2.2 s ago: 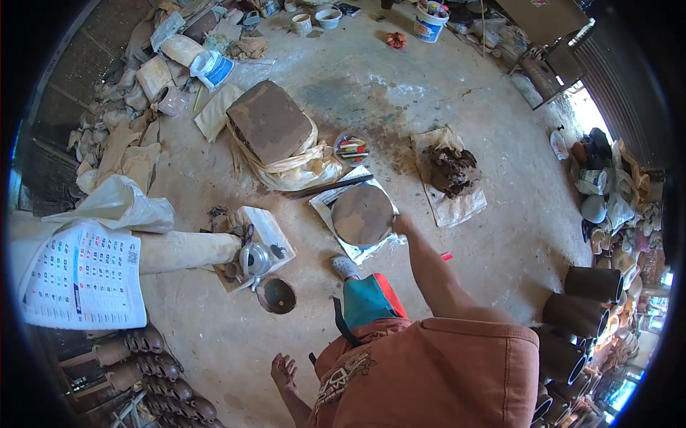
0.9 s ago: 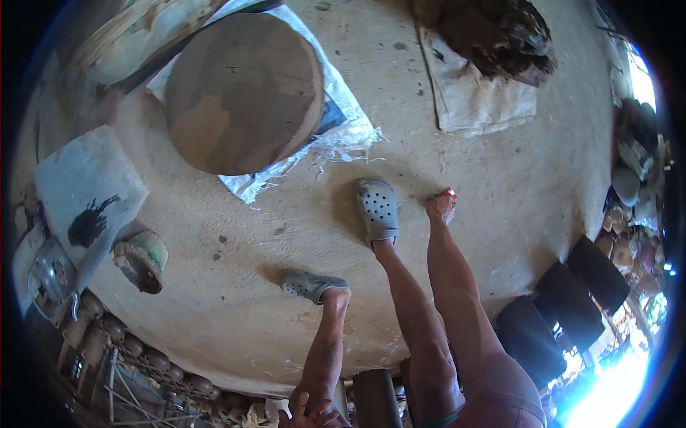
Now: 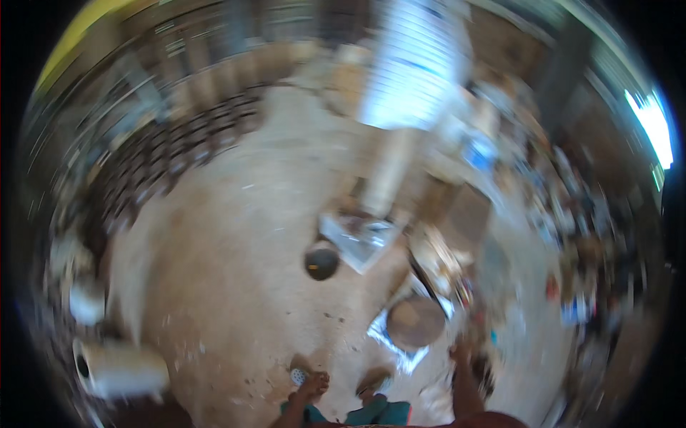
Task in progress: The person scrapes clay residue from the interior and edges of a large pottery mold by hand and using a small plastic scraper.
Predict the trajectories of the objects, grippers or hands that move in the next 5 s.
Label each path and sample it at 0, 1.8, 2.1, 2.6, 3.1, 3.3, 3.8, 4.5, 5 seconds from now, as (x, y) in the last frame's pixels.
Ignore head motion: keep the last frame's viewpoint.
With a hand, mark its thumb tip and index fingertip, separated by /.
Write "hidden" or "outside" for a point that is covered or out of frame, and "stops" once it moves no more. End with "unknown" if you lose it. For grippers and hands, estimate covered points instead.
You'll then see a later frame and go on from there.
large white two-part pottery mold: (121, 369) (121, 369) (112, 360) (129, 358) stops
left hand: (339, 367)/(350, 367) (125, 371)/(133, 376) (105, 372)/(110, 384) (106, 381)/(113, 382) stops
right hand: (467, 346)/(476, 342) (100, 321)/(105, 317) (89, 359)/(95, 359) (108, 384)/(114, 385) (108, 388)/(113, 384) (106, 386)/(111, 384) (106, 384)/(111, 382) (107, 380)/(110, 382) (111, 381)/(114, 385)

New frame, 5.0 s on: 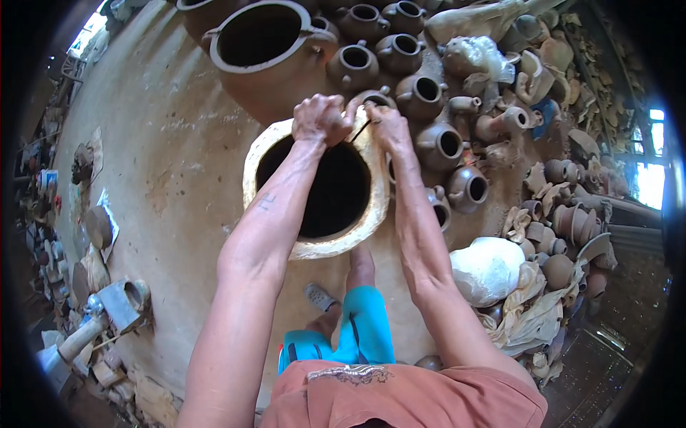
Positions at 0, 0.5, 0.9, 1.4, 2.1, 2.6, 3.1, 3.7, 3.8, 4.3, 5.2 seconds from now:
left hand: (346, 106)/(330, 112) (345, 105)/(329, 112) (346, 108)/(330, 115) (254, 135)/(238, 123) (258, 263)/(247, 260) (253, 250)/(239, 246) (249, 256)/(234, 254) (265, 203)/(226, 202) (264, 174)/(231, 175) (254, 162)/(240, 172) (252, 164)/(238, 171)
right hand: (361, 118)/(357, 111) (364, 117)/(353, 107) (362, 115)/(357, 109) (358, 116)/(361, 115) (342, 112)/(345, 112) (303, 131)/(325, 118) (299, 133)/(327, 121) (293, 119)/(324, 114) (293, 120)/(325, 115) (314, 125)/(325, 118) (347, 167)/(384, 108)

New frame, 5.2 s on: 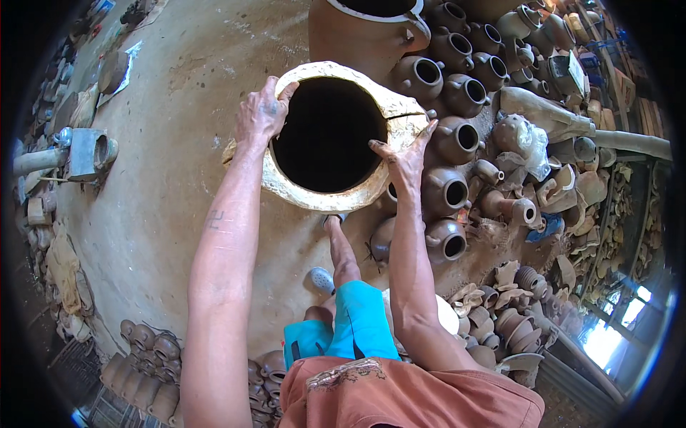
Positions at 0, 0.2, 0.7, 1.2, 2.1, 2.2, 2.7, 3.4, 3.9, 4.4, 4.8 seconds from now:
left hand: (295, 84)/(277, 85) (295, 83)/(276, 84) (296, 86)/(277, 86) (300, 84)/(279, 84) (294, 80)/(276, 80) (293, 87)/(276, 86) (290, 87)/(273, 83) (280, 95)/(265, 89) (286, 96)/(269, 92) (288, 97)/(272, 91) (291, 78)/(275, 75)
right hand: (373, 144)/(437, 119) (380, 148)/(430, 119) (386, 153)/(431, 113) (384, 151)/(433, 120) (380, 155)/(433, 124) (380, 157)/(432, 125) (378, 164)/(427, 128) (368, 165)/(423, 127) (374, 162)/(424, 128) (376, 167)/(423, 130) (376, 156)/(424, 127)

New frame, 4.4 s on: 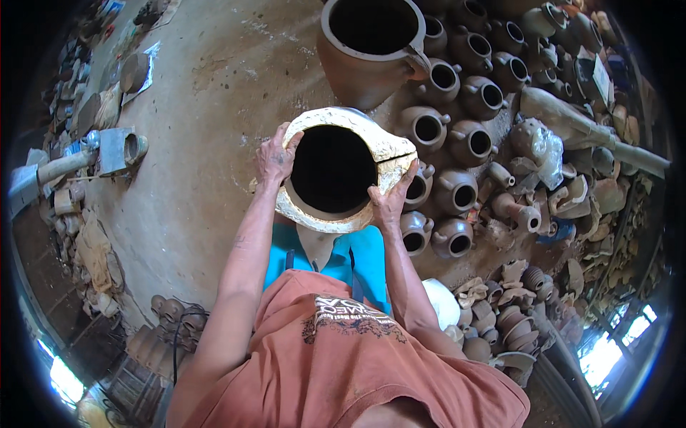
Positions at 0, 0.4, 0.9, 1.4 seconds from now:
large white two-part pottery mold: (334, 169) (331, 161) (346, 177) (345, 174)
left hand: (301, 132)/(287, 123) (302, 115)/(288, 107) (278, 152)/(279, 170) (294, 163)/(292, 183)
right hand: (376, 191)/(418, 160) (376, 183)/(420, 157) (414, 127)/(432, 145) (399, 134)/(418, 143)

